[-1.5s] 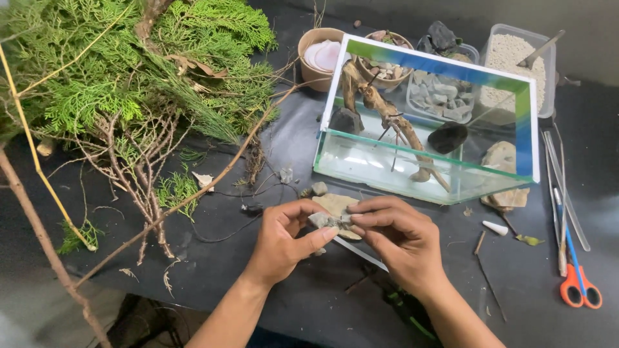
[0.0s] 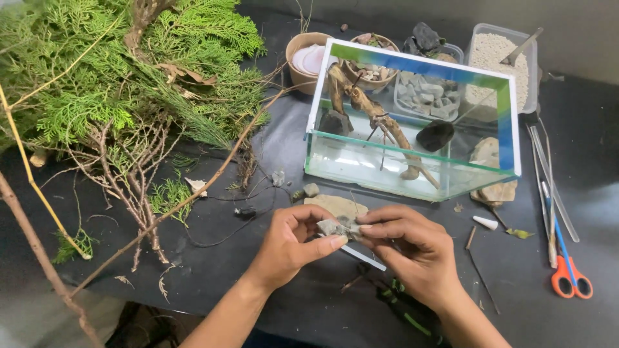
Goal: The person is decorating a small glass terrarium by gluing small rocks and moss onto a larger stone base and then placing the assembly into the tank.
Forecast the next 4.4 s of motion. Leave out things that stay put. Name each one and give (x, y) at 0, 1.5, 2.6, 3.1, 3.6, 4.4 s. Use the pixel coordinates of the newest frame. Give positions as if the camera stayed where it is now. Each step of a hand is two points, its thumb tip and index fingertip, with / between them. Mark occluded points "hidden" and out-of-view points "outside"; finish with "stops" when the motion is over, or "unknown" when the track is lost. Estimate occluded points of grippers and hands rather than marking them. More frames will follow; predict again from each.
cluster of small grey rocks: (338, 228) (320, 222) (316, 225) stops
left hand: (342, 238)/(338, 225) (326, 231)/(328, 221) (325, 232)/(322, 221) (329, 233)/(325, 223) (330, 235)/(327, 224) (333, 238)/(329, 226)
right hand: (366, 241)/(364, 230) (478, 181)/(483, 165) (383, 231)/(380, 212) stops

